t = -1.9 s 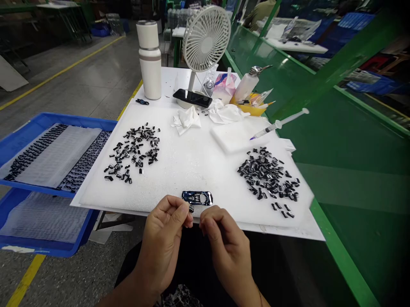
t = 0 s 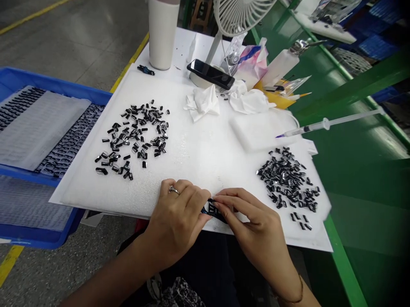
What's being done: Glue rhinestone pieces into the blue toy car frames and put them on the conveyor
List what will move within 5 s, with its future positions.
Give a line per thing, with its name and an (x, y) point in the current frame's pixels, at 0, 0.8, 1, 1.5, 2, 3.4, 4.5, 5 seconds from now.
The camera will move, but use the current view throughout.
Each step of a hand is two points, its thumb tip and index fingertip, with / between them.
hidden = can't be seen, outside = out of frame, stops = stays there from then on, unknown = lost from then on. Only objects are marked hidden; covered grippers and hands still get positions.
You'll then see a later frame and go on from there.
blue toy car frame: (211, 209) (212, 213) (215, 219) (239, 241) (267, 288) (260, 287) (263, 285) (272, 304)
small black rhinestone piece: (212, 200) (210, 202) (216, 204) (247, 232) hidden hidden hidden hidden
left hand: (209, 209)/(210, 198) (207, 210)/(210, 205) (210, 226)/(217, 212) (230, 244)/(242, 227) (237, 277)/(267, 276) (237, 279)/(243, 278) (246, 299)/(248, 270) outside/(248, 282)
right hand: (218, 202)/(212, 201) (215, 201)/(214, 207) (223, 209)/(222, 214) (245, 238)/(252, 235) (263, 269)/(285, 282) (258, 278)/(291, 302) (249, 274)/(287, 295) (260, 287)/outside

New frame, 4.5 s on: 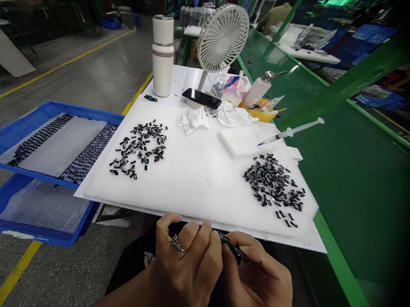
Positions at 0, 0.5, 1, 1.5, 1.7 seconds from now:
left hand: (212, 250)/(218, 236) (212, 261)/(215, 243) (207, 250)/(213, 245) (210, 253)/(215, 256) (211, 253)/(216, 260)
right hand: (226, 250)/(244, 250) (229, 252)/(242, 265) (230, 257)/(237, 263) (231, 255)/(243, 259) (230, 255)/(246, 258)

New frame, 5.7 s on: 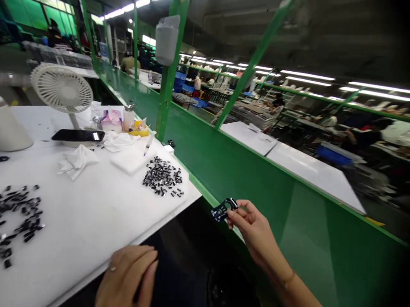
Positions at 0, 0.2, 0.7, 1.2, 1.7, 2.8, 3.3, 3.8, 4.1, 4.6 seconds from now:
blue toy car frame: (225, 209) (186, 244) (178, 272) (180, 271) (179, 272) (278, 236) (278, 236) hidden hidden hidden
blue toy car frame: hidden hidden hidden hidden hidden outside outside (278, 220) (148, 242) (113, 231)
left hand: (152, 259)/(162, 252) (164, 258)/(170, 247) (154, 269)/(160, 261) (155, 266)/(161, 256) (154, 264)/(158, 265) unknown
right hand: (227, 210)/(233, 208) (192, 250)/(195, 244) (181, 272)/(176, 268) (185, 272)/(181, 265) (186, 275)/(178, 272) (297, 235)/(294, 236) outside (283, 217)/(275, 198) (156, 231)/(141, 209) (142, 143)/(151, 131)

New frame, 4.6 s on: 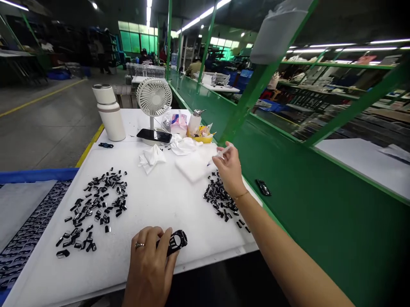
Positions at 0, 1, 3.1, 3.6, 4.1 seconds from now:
glue syringe with purple tip: (221, 153) (210, 216) hidden (218, 234) (216, 233)
left hand: (170, 245)/(172, 228) (170, 245)/(166, 237) (169, 249)/(166, 253) (170, 264)/(171, 276) (172, 263)/(172, 274)
right hand: (213, 155)/(224, 143) (221, 197)/(209, 223) unknown

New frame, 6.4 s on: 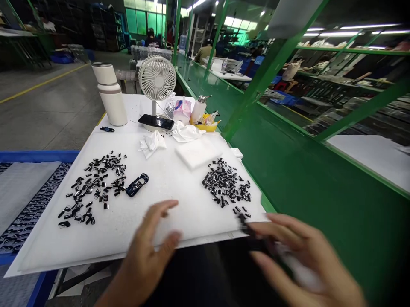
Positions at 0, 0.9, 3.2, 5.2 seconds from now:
blue toy car frame: (255, 240) (167, 220) (167, 223) (168, 227)
glue syringe with purple tip: (298, 269) (208, 204) (222, 211) (253, 157)
left hand: (172, 224)/(171, 200) (160, 228)/(163, 215) (161, 233)/(161, 234) (158, 238)/(165, 241)
right hand: (239, 257)/(247, 221) (238, 188)/(212, 211) (246, 193)/(231, 216) (249, 151)/(266, 141)

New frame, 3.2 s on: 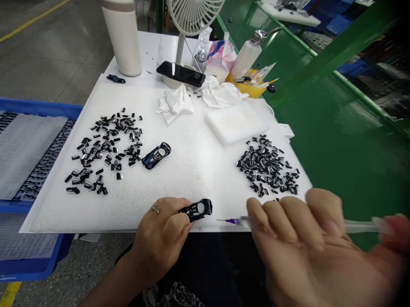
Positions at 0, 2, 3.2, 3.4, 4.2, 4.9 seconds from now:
blue toy car frame: (195, 211) (196, 214) (187, 199) (187, 202) (184, 204) (184, 204)
glue syringe with purple tip: (314, 225) outside (302, 102) stops
small black rhinestone piece: hidden hidden hidden (241, 166) (218, 227) (217, 207)
left hand: (186, 219)/(189, 224) (182, 225)/(194, 233) (174, 206)/(184, 203) (173, 208)/(185, 206) (200, 216)/(212, 237) (151, 167)/(150, 161)
right hand: (408, 212)/(331, 235) outside (244, 162)/(240, 162) (246, 166)/(240, 165) (216, 232)/(217, 222) (219, 209)/(216, 204)

